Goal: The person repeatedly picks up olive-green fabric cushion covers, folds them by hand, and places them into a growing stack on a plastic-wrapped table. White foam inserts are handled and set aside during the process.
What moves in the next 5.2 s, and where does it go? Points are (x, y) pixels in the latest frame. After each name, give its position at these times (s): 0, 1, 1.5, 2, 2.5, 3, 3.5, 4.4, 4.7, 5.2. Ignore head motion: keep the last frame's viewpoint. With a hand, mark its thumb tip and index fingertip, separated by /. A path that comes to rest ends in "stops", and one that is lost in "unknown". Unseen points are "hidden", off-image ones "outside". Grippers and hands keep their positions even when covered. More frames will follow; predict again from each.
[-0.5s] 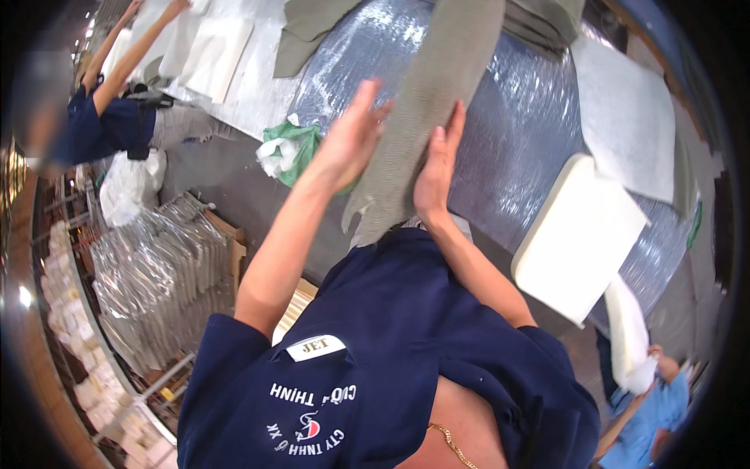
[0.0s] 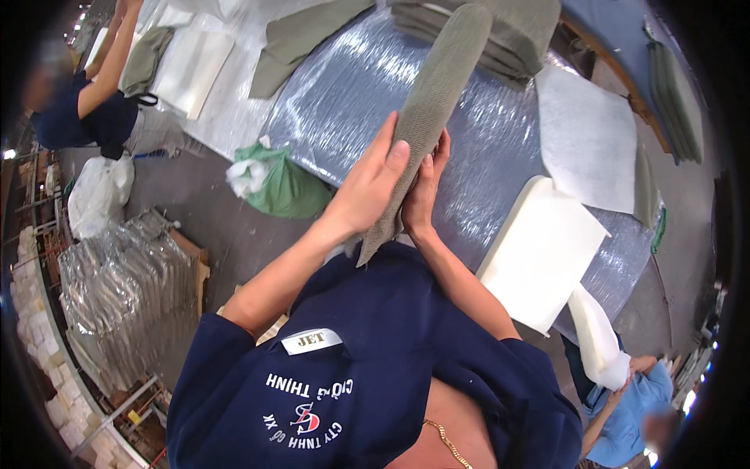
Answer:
olive-green fabric-covered cushion: (424, 123) (378, 125) (427, 182) (393, 158) (394, 168) (405, 155) (399, 138) (370, 150) (385, 155) (407, 173)
left hand: (403, 138)/(396, 114) (398, 95)/(380, 41) (328, 241)/(361, 183) (363, 148)/(392, 145) (449, 101)/(464, 91) (449, 112)/(457, 69) (450, 108)/(456, 58) (357, 134)/(357, 92) (374, 147)/(379, 104) (389, 152)/(417, 161)
right hand: (434, 148)/(446, 122) (406, 164)/(412, 158) (452, 181)/(446, 165) (406, 178)/(415, 161) (484, 73)/(506, 67) (477, 102)/(492, 88) (418, 170)/(425, 168) (388, 146)/(413, 132) (397, 189)/(405, 182) (420, 195)/(404, 168)

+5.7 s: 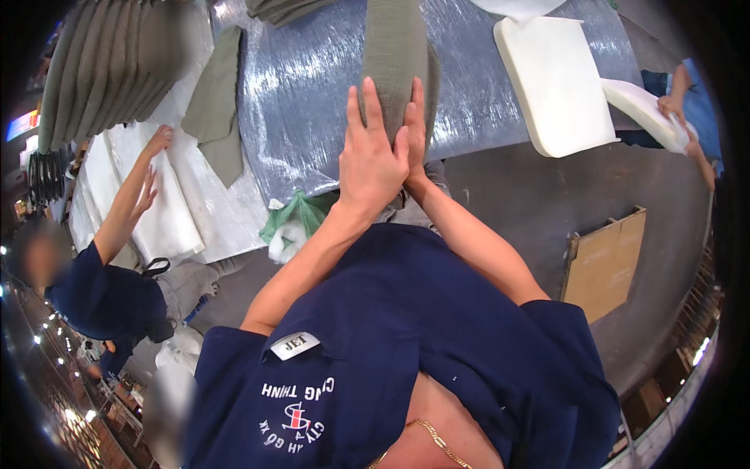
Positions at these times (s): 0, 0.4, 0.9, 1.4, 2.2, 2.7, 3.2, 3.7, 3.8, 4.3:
olive-green fabric-covered cushion: (396, 82) (404, 83) (394, 124) (356, 146) (326, 138) (329, 137) (350, 145) (370, 183) (375, 183) (403, 199)
left hand: (405, 131)/(364, 83) (402, 130)/(369, 81) (317, 48)/(310, 19) (232, 65)/(245, 80) (411, 156)/(422, 117) (428, 156)/(415, 128) (402, 173)/(418, 140) (389, 254)/(433, 201) (387, 256)/(439, 208) (413, 263)/(438, 243)
right hand: (422, 103)/(406, 80) (422, 76)/(416, 62) (406, 178)/(417, 100) (441, 213)/(461, 178) (427, 150)/(439, 116) (433, 162)/(438, 124) (457, 117)/(450, 127) (432, 158)/(441, 149) (433, 161)/(442, 152) (435, 206)/(434, 197)

